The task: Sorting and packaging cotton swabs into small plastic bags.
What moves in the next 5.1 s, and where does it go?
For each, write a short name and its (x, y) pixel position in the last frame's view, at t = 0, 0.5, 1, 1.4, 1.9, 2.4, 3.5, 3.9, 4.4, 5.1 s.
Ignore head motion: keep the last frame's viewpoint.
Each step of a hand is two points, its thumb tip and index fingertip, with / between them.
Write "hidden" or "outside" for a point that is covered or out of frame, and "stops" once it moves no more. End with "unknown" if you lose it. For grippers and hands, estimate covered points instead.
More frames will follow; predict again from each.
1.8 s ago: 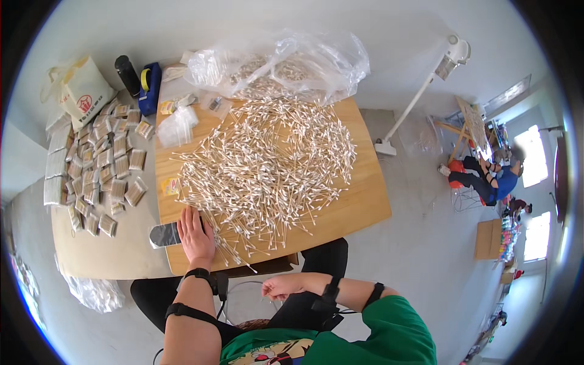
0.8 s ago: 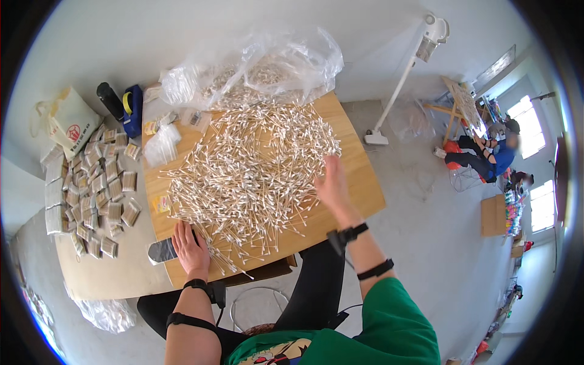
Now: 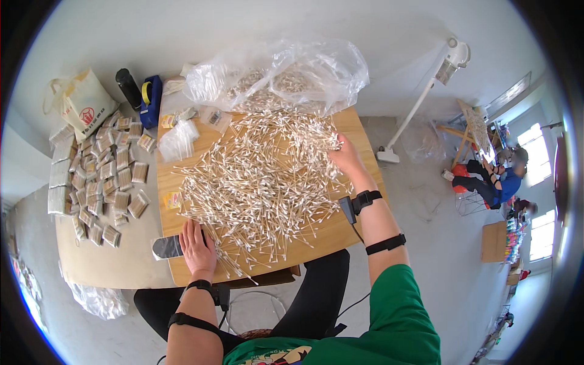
pile of loose cotton swabs: (262, 182) (257, 185) (259, 186) (261, 185) (261, 183) (261, 183) (256, 185) (257, 185) (253, 194) (254, 188)
right hand: (330, 155)/(329, 137) (289, 165)/(287, 146) (310, 168)/(314, 158) (289, 176)/(299, 157) (285, 155)/(288, 142) (299, 150)/(310, 129) (297, 150)/(296, 139) (293, 145)/(294, 135) (268, 136)/(253, 118) (292, 159)/(282, 147)

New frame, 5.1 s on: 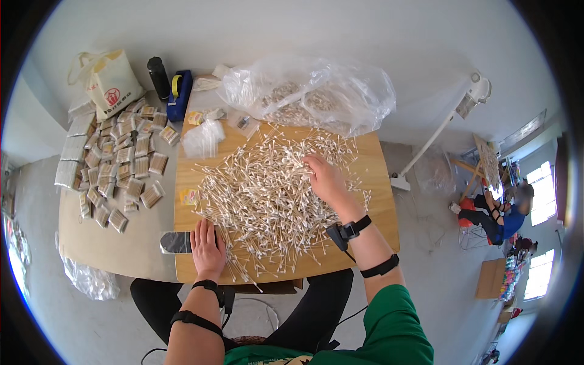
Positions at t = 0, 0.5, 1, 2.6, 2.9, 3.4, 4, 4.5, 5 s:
pile of loose cotton swabs: (272, 196) (273, 201) (274, 202) (271, 200) (273, 203) (271, 199) (276, 198) (283, 180) (294, 167)
right hand: (313, 173)/(304, 160) (325, 182)/(327, 167) (333, 182)/(330, 178) (314, 168)/(312, 158) (337, 179)/(337, 168) (292, 247)/(289, 236) (254, 275)/(245, 258) (276, 236)/(263, 223) (279, 226)/(272, 209)

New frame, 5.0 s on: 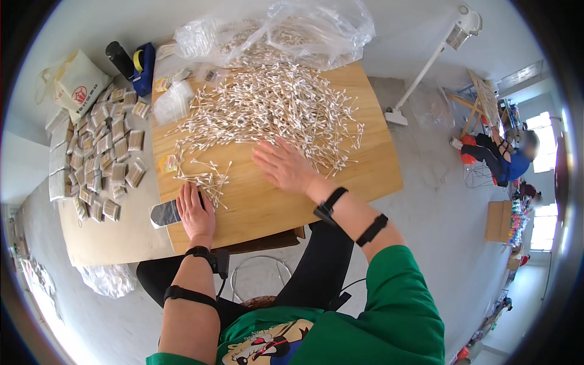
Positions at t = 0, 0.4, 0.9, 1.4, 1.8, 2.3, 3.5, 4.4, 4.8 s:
left hand: (205, 197)/(194, 183) (204, 195)/(193, 181) (210, 196)/(199, 183) (213, 192)/(202, 179) (218, 191)/(208, 176) (237, 167)/(235, 162) (225, 167)/(220, 162) (196, 223)/(181, 208) (198, 222)/(181, 207)
right hand: (269, 175)/(258, 158) (316, 164)/(317, 141) (309, 145)/(317, 126) (254, 184)/(259, 165) (251, 179)/(257, 160) (254, 178)/(260, 161) (251, 181)/(256, 164) (264, 168)/(269, 152) (269, 238)/(267, 236)

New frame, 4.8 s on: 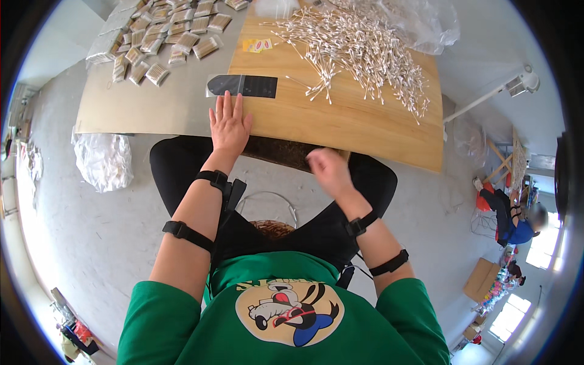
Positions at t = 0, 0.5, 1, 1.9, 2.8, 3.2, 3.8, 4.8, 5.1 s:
small bunch of cotton swabs: hidden hidden hidden hidden (309, 150) (309, 156) (326, 163) (337, 153) (335, 154)
single cotton swab: hidden hidden hidden hidden hidden hidden (298, 148) (295, 156) (286, 152)
left hand: (248, 115)/(237, 95) (253, 104)/(243, 85) (257, 108)/(247, 87) (257, 105)/(246, 85) (288, 152)/(293, 149) (284, 143)/(308, 144) (269, 134)/(300, 133) (296, 154)/(309, 147) (290, 152)/(292, 129)
right hand: (315, 157)/(314, 154) (306, 155)/(302, 150) (294, 145)/(290, 138) (313, 151)/(313, 143) (331, 161)/(324, 144) (332, 166)/(322, 150) (349, 158)/(341, 149) (340, 134)/(333, 138) (356, 133)/(332, 127)

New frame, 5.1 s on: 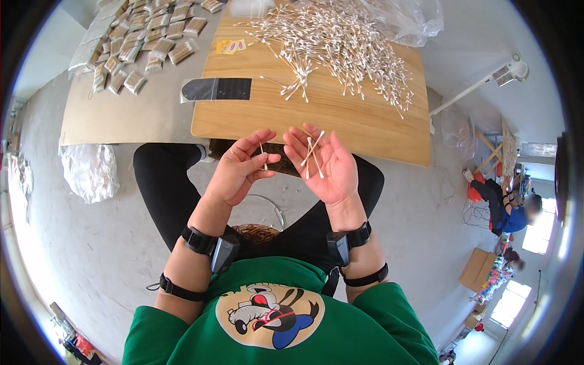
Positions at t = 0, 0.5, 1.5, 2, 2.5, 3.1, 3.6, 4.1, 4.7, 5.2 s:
small bunch of cotton swabs: (312, 154) (320, 156) (310, 181) (305, 158) hidden hidden hidden hidden hidden hidden
single cotton swab: (263, 155) (267, 151) (251, 148) (260, 94) (273, 80) hidden hidden hidden hidden hidden
single cotton swab: hidden hidden hidden hidden hidden hidden hidden (275, 73) (270, 114) (272, 114)
left hand: (265, 155)/(267, 131) (270, 158)/(270, 128) (250, 150)/(253, 149) (261, 98)/(259, 95) (227, 103)/(222, 86) (229, 107)/(226, 95) (232, 107)/(231, 97) (264, 105)/(253, 83) (266, 108)/(258, 85) (264, 102)/(256, 86)
right hand: (333, 132)/(308, 127) (352, 129)/(315, 115) (322, 161)/(311, 164) (324, 164)/(319, 165) (306, 162)/(304, 159) (292, 94)/(292, 85) (277, 82)/(283, 81) (287, 94)/(288, 88) (278, 112)/(282, 110) (278, 111)/(282, 108)

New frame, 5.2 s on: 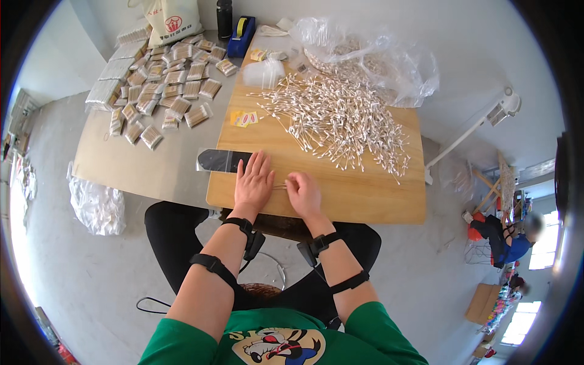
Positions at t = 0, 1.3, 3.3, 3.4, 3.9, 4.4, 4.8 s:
single cotton swab: hidden hidden (286, 147) (286, 147) (281, 184) stops
single cotton swab: hidden (273, 126) (273, 126) (273, 126) (273, 126) (281, 126) (280, 181)
right hand: (285, 182)/(289, 180) (304, 169)/(306, 164) (293, 174)/(294, 169) (292, 165)/(295, 160) (289, 177)/(293, 176) (278, 137)/(284, 135) (289, 174)/(293, 173)

